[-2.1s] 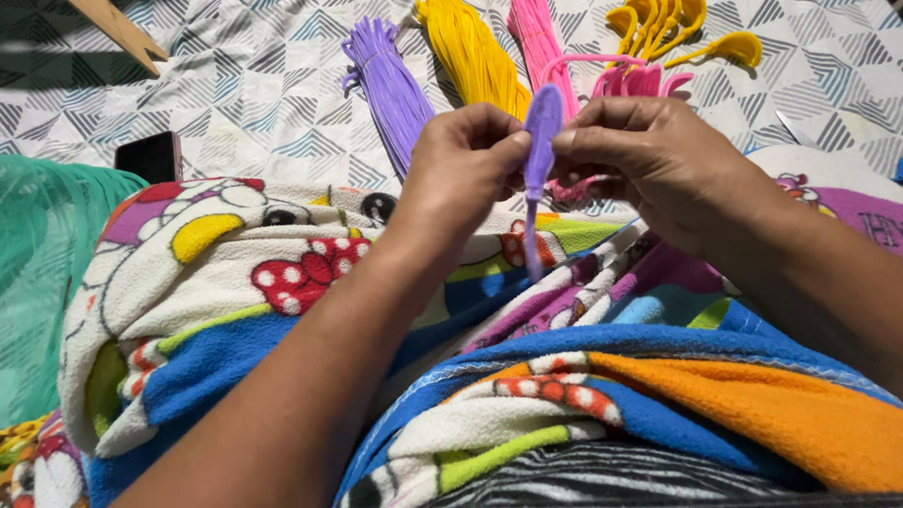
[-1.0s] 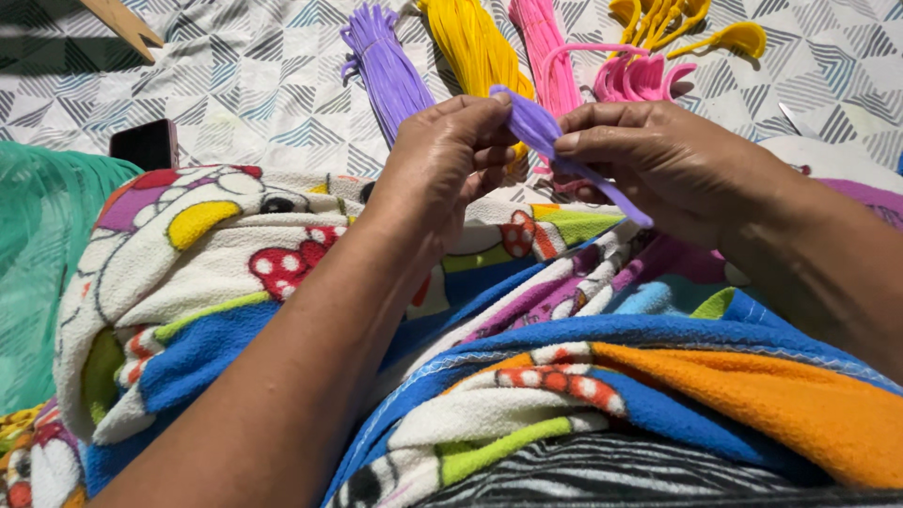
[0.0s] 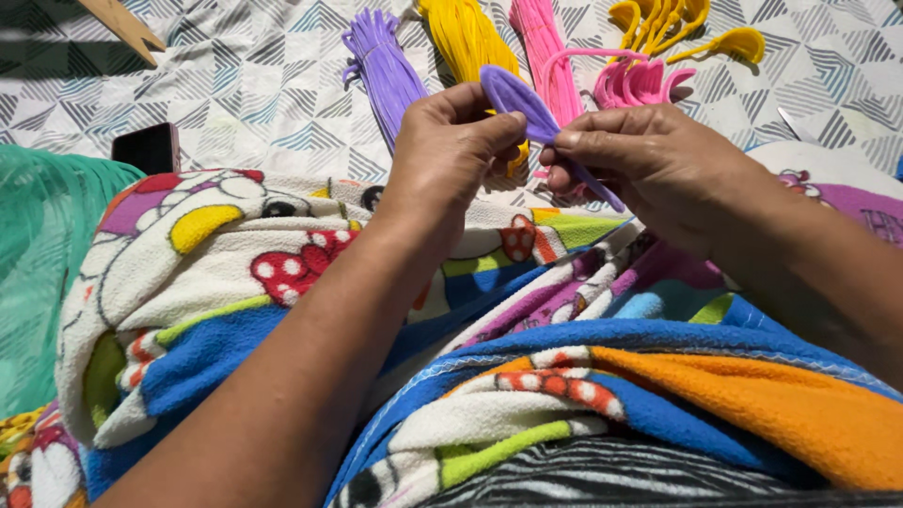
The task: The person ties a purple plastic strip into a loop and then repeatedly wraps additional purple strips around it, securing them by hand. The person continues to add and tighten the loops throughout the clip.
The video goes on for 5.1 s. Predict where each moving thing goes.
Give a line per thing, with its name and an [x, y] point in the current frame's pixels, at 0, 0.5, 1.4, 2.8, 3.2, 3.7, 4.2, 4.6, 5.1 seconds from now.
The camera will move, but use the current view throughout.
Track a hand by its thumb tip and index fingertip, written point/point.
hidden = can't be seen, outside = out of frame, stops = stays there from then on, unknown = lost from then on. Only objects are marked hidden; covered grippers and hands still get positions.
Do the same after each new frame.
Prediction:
purple looped petal with stem: [535, 120] [527, 114] [548, 118] [528, 115] [537, 121] [533, 125] [520, 111] [538, 135] [539, 139]
left hand: [524, 112]/[527, 104] [529, 115]/[531, 120] [541, 127]/[529, 116] [538, 103]/[536, 134] [536, 98]/[542, 125] [520, 70]/[533, 86] [555, 110]/[531, 136] [545, 106]/[525, 147] [541, 112]/[524, 138]
right hand: [571, 134]/[548, 150] [557, 138]/[542, 156] [572, 126]/[568, 133] [555, 143]/[548, 145] [564, 141]/[559, 141] [563, 144]/[556, 150] [564, 138]/[547, 139] [561, 141]/[550, 151] [560, 147]/[553, 157]

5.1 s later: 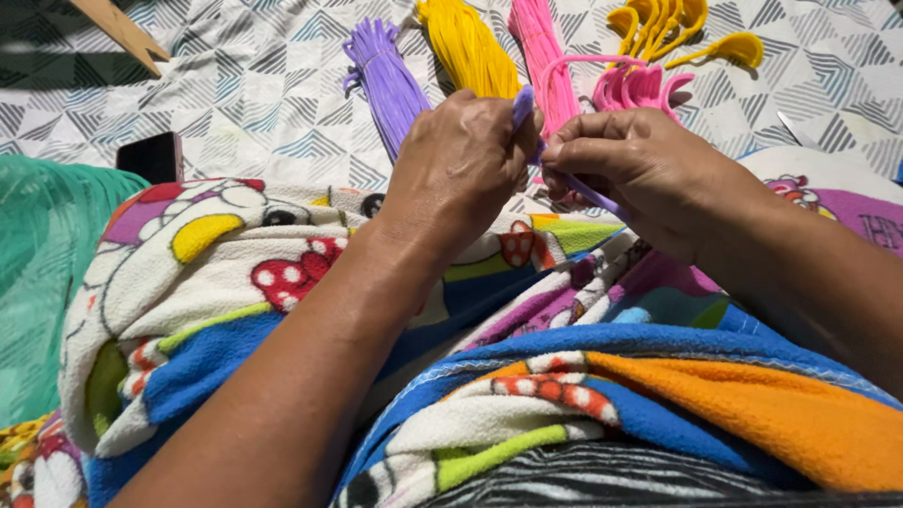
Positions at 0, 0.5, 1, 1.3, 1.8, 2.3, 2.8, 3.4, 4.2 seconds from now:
purple looped petal with stem: [535, 141] [532, 142] [529, 139] [529, 139] [528, 115] [527, 117] [527, 130] [522, 129] [545, 116]
left hand: [536, 114]/[519, 140] [526, 103]/[512, 130] [521, 93]/[501, 122] [535, 100]/[549, 66] [546, 118]/[539, 163] [522, 147]/[528, 161] [521, 136]/[521, 150] [529, 148]/[530, 148] [534, 130]/[539, 121]

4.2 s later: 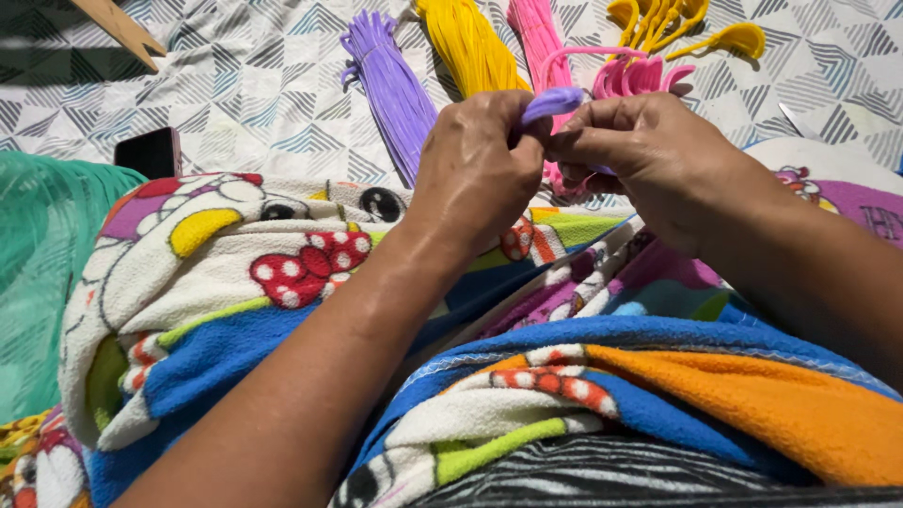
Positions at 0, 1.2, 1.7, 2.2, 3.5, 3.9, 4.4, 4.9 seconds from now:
purple looped petal with stem: [545, 110] [534, 146] [534, 135] [551, 153] [551, 142] [548, 139] [547, 138] [545, 153]
left hand: [534, 125]/[539, 116] [527, 115]/[505, 133] [531, 90]/[501, 95] [537, 115]/[529, 123] [533, 148]/[528, 148] [529, 160]/[517, 140] [535, 144]/[529, 135] [541, 117]/[517, 130]
right hand: [558, 137]/[550, 150] [559, 155]/[561, 174] [564, 147]/[564, 172] [574, 115]/[559, 112] [569, 153]/[564, 180] [566, 152]/[562, 176] [565, 150]/[559, 176] [565, 158]/[566, 181]

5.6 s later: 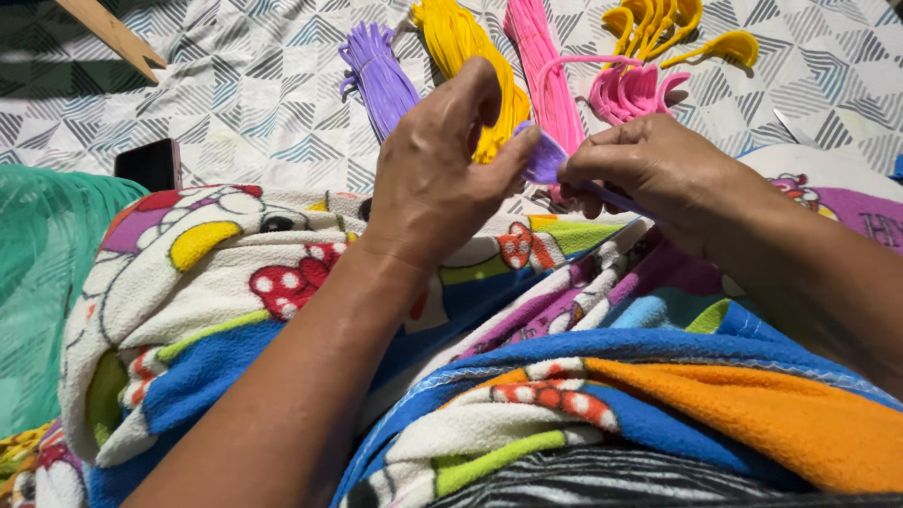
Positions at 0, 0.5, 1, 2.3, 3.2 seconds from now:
purple looped petal with stem: [546, 159] [545, 158] [525, 144] [540, 167] [544, 115]
left hand: [539, 128]/[489, 119] [535, 131]/[530, 117] [559, 127]/[577, 142] [540, 131]/[537, 119] [514, 88]/[524, 115]
right hand: [566, 171]/[569, 194] [567, 166]/[566, 191] [557, 162]/[555, 186] [558, 178]/[559, 200] [576, 138]/[545, 160]

